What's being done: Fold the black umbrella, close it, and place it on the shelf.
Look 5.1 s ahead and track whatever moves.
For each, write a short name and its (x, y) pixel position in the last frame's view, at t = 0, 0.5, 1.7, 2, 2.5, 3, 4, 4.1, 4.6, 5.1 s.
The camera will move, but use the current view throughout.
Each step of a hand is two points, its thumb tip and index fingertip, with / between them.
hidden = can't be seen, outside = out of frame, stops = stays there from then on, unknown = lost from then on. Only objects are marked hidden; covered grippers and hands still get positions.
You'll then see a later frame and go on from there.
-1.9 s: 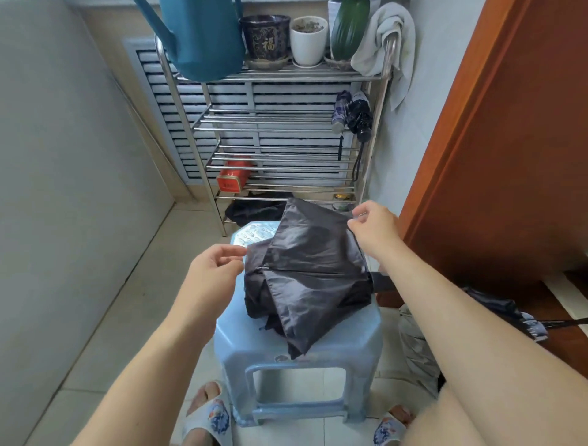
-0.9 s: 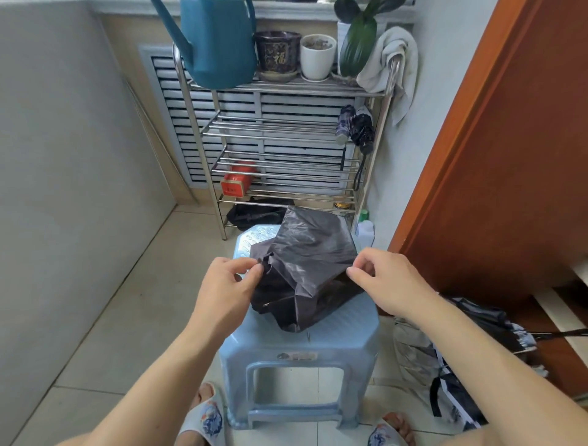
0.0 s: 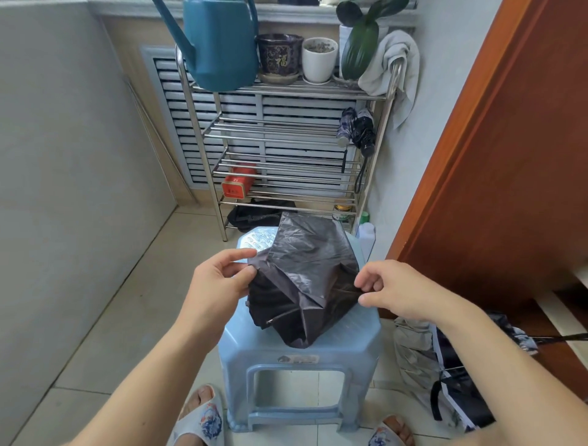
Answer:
black folding umbrella: (304, 280) (312, 278) (319, 274) (316, 279) (322, 275) (341, 279) (357, 282) (357, 284) (341, 281) (320, 274)
left hand: (250, 271)/(257, 256) (248, 267)/(253, 255) (252, 264)/(256, 253) (255, 263)/(262, 252) (260, 259)/(265, 264) (396, 239)/(380, 223) (349, 198)/(344, 199) (357, 202)/(350, 181) (337, 184)/(345, 181) (272, 269)/(274, 251)
right hand: (358, 299)/(356, 287) (359, 258)/(366, 257) (382, 246)/(388, 219) (379, 246)/(375, 223) (392, 232)/(391, 216) (391, 236)/(394, 224) (390, 244)/(395, 226) (394, 242)/(399, 222) (388, 231)/(387, 213) (357, 212)/(354, 201)

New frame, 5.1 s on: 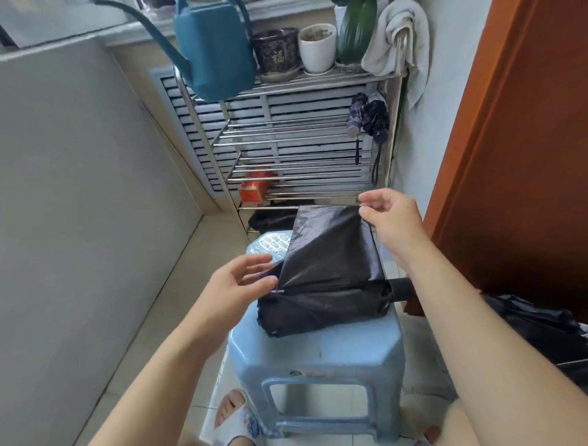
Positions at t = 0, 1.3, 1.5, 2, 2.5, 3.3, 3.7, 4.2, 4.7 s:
black folding umbrella: (326, 280) (314, 277) (313, 278) (311, 290) (319, 286) (321, 287) (321, 289) (321, 287) (321, 291)
left hand: (272, 280)/(274, 260) (266, 286)/(264, 270) (262, 288)/(262, 280) (249, 323)/(257, 317) (260, 287)/(253, 283) (255, 295)/(246, 269) (256, 286)/(247, 255) (238, 271)/(234, 256) (238, 250)/(243, 262)
right hand: (364, 208)/(360, 196) (384, 258)/(378, 263) (364, 296)/(354, 277) (345, 265)/(336, 279) (368, 226)/(354, 234) (369, 234)/(356, 238) (368, 231)/(357, 233) (373, 232)/(360, 235) (370, 241)/(367, 242)

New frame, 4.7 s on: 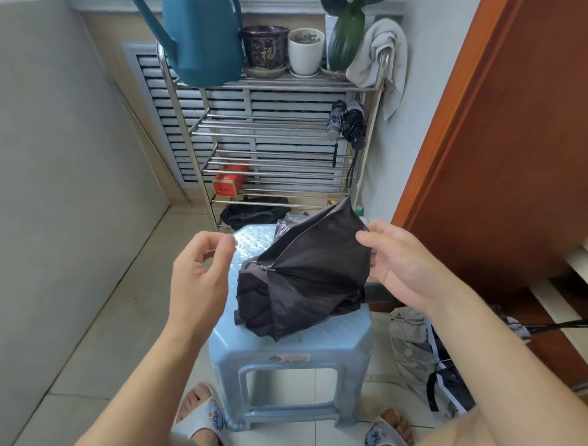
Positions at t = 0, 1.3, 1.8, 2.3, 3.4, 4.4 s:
black folding umbrella: (307, 280) (312, 281) (336, 285) (341, 293) (330, 288) (312, 276)
left hand: (232, 238)/(237, 249) (383, 300)/(374, 237) (324, 273)/(311, 233) (333, 269)/(351, 266) (330, 194)/(332, 172) (262, 189)/(269, 184)
right hand: (353, 236)/(351, 237) (361, 266)/(349, 221) (370, 234)/(360, 227) (374, 236)/(366, 227) (410, 207)/(407, 205) (361, 211)/(360, 208)

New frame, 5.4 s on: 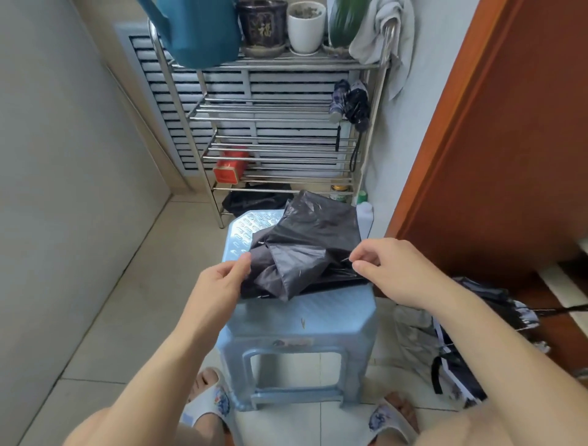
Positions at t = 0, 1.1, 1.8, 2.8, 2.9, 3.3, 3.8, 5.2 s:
black folding umbrella: (302, 255) (303, 247) (299, 264) (293, 265) (294, 263) (289, 265) (287, 255) (284, 261)
left hand: (253, 249)/(261, 272) (266, 263)/(265, 254) (257, 250)/(258, 269) (246, 240)/(249, 205) (242, 240)/(256, 213) (243, 243)/(259, 220) (247, 251)/(265, 230) (230, 217)/(244, 206)
right hand: (354, 261)/(348, 262) (341, 249)/(345, 255) (345, 222)/(342, 237) (317, 250)/(315, 232) (326, 256)/(325, 230) (324, 258)/(316, 251) (354, 274)/(341, 212) (328, 242)/(332, 231)

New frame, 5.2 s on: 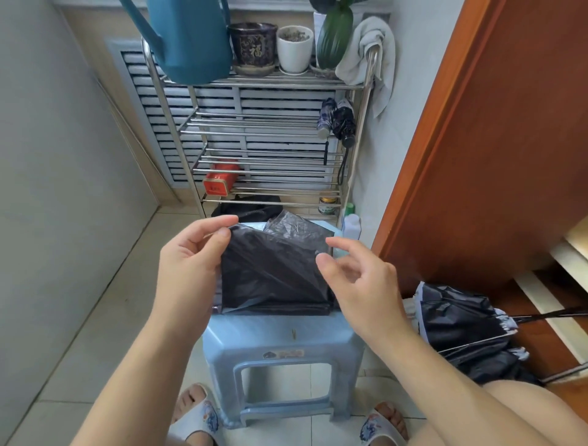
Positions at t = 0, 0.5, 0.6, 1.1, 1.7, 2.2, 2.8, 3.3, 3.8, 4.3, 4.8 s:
left hand: (224, 231)/(238, 221) (234, 224)/(252, 220) (242, 221)/(259, 216) (246, 218)/(266, 215) (239, 219)/(255, 214) (241, 219)/(255, 215) (243, 212)/(252, 202) (193, 231)/(202, 223) (214, 270)/(212, 262) (215, 275)/(206, 272) (211, 257)/(217, 239)
right hand: (318, 255)/(322, 244) (325, 251)/(329, 220) (325, 254)/(327, 216) (316, 269)/(320, 217) (319, 259)/(327, 207) (324, 246)/(323, 218) (331, 238)/(335, 218) (324, 220)/(321, 220) (308, 226)/(306, 221) (316, 238)/(310, 224) (315, 233)/(308, 224)

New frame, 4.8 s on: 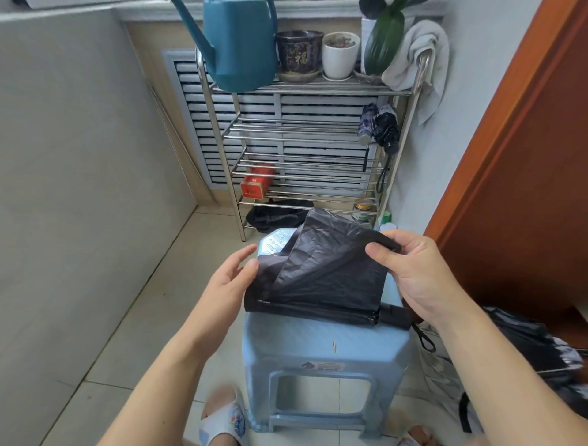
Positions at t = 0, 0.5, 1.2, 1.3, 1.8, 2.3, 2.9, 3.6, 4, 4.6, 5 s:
black folding umbrella: (323, 275) (325, 276) (327, 277) (328, 276) (327, 274) (326, 273) (324, 271) (323, 278) (332, 271) (306, 276) (312, 277)
left hand: (257, 263)/(263, 245) (246, 264)/(251, 257) (259, 282)/(251, 269) (257, 285)/(254, 267) (262, 292)/(257, 284) (258, 274)/(253, 262) (264, 260)/(259, 263) (277, 288)/(263, 262) (244, 254)/(236, 259) (272, 310)/(272, 301) (272, 299)/(271, 275)
right hand: (369, 246)/(358, 235) (372, 233)/(364, 227) (371, 248)/(365, 238) (372, 247)/(366, 237) (373, 246)/(368, 237) (376, 246)/(369, 236) (373, 232)/(366, 227) (390, 270)/(391, 273) (399, 293)/(403, 327) (360, 316)/(332, 312) (332, 355)/(328, 337)

